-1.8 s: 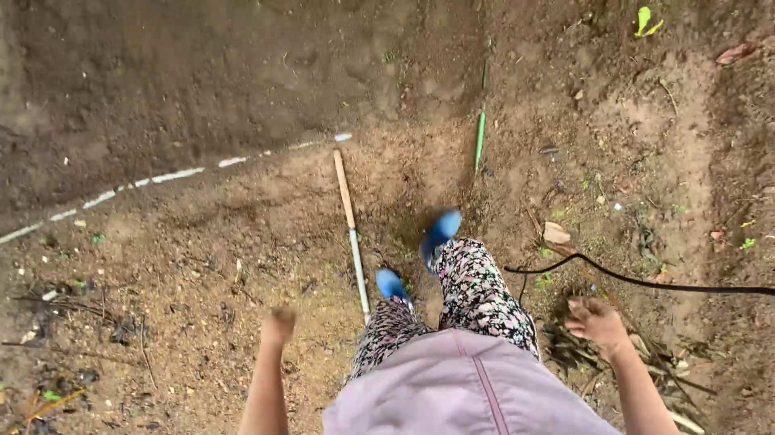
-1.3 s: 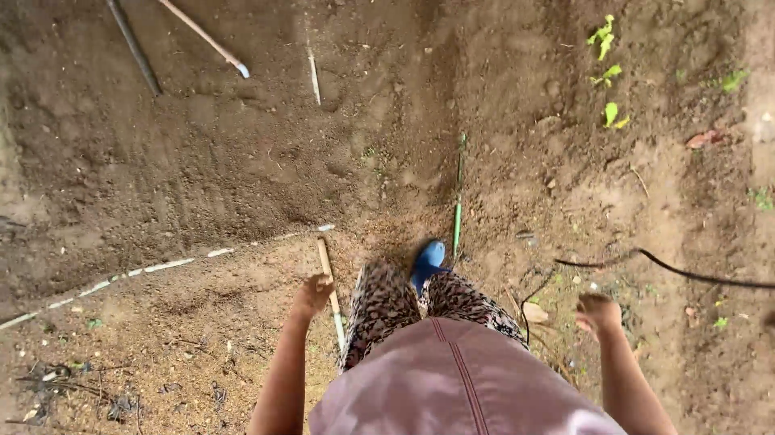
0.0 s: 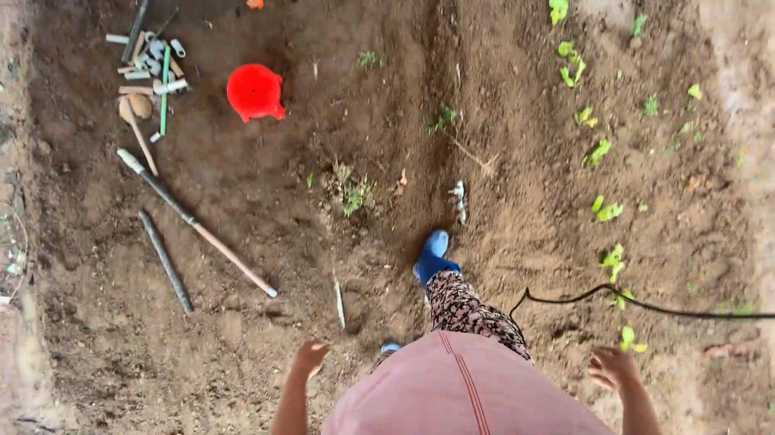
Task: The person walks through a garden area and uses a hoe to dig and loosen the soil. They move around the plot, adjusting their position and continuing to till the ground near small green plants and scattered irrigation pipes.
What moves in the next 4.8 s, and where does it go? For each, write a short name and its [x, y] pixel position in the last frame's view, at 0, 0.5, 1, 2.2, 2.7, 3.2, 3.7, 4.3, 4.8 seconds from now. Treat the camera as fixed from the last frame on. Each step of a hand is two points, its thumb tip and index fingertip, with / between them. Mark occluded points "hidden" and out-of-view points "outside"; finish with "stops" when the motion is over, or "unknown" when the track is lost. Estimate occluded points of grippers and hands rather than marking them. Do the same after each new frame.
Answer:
left hand: [332, 342]/[319, 337] [350, 179]/[341, 183] [307, 166]/[308, 172] outside outside outside outside outside outside
right hand: [592, 352]/[592, 354] [556, 125]/[552, 129] [590, 151]/[593, 153] outside outside outside outside outside outside

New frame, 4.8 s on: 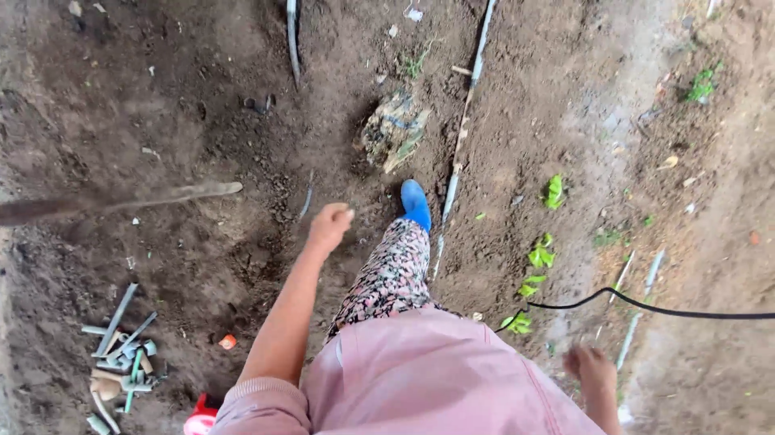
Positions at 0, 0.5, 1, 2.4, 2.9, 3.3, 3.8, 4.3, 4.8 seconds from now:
dark flat rubber strip: hidden hidden hidden hidden [576, 112] [597, 109] [605, 120] [562, 157] [467, 224]
left hand: [352, 212]/[344, 208] [410, 224]/[407, 223] [430, 218]/[428, 219] [463, 194]/[457, 187] [558, 122]/[572, 85] [569, 113]/[576, 109] [595, 140]/[594, 152] [527, 211]/[522, 204] [468, 296]/[460, 292]
right hand: [573, 345]/[574, 346] [550, 220]/[555, 222] [430, 116]/[431, 123] [522, 138]/[518, 143] [591, 107]/[594, 106] [635, 125]/[604, 88] [642, 97]/[627, 99] [598, 97]/[601, 92] [471, 148]/[465, 139]

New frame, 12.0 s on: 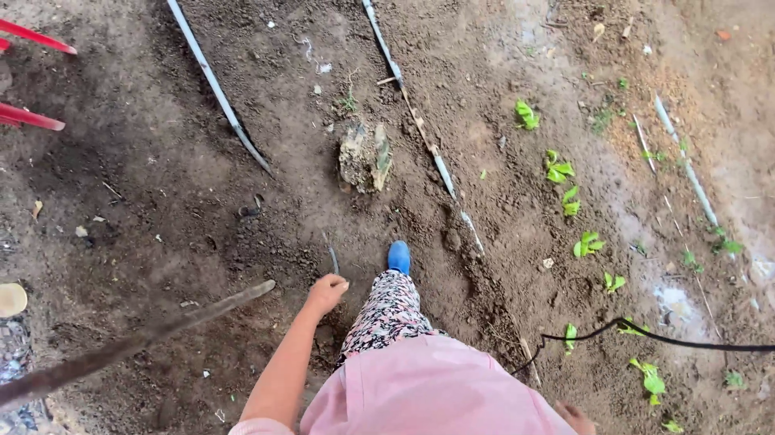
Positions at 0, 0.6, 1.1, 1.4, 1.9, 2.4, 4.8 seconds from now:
left hand: [347, 283]/[347, 287] [316, 252]/[316, 255] [293, 310]/[298, 313] [241, 256]/[246, 259] [146, 116]/[153, 121] outside unknown
right hand: [554, 399]/[563, 403] [480, 318]/[476, 311] [395, 205]/[395, 204] [321, 131]/[322, 136] [225, 4]/[240, 4] outside outside

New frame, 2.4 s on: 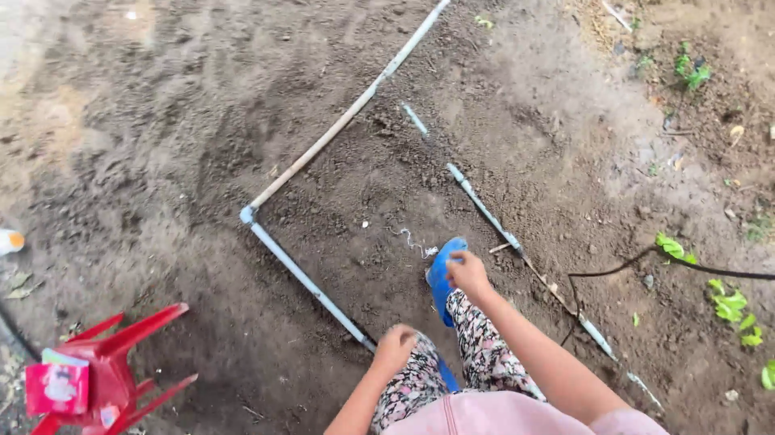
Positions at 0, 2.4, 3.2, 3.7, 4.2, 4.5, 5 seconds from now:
right hand: [448, 264]/[450, 255] [417, 128]/[421, 125] [407, 109]/[412, 102] [379, 139]/[385, 138] [409, 160]/[415, 164] [436, 195]/[439, 198] [446, 194]/[443, 192]

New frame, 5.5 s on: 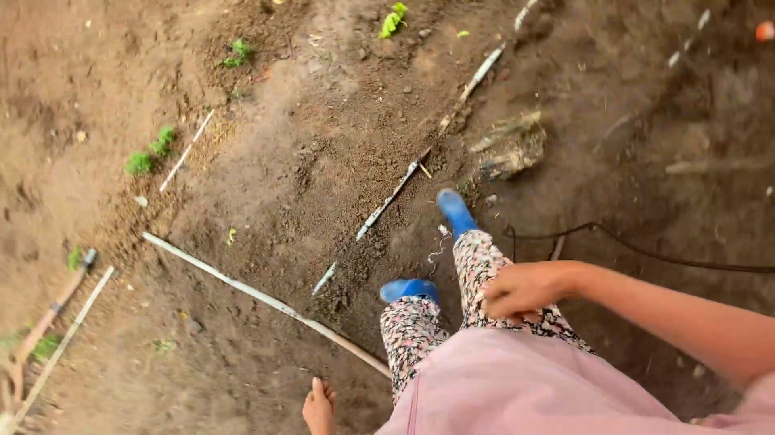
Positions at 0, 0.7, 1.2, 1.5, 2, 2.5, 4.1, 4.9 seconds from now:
left hand: [316, 378]/[334, 390] [430, 160]/[416, 166] [401, 138]/[386, 152] [404, 25]/[386, 42] outside outside outside outside
right hand: [499, 316]/[509, 323] [678, 251]/[675, 256] [700, 181]/[697, 186] [666, 135]/[661, 139] outside outside unknown

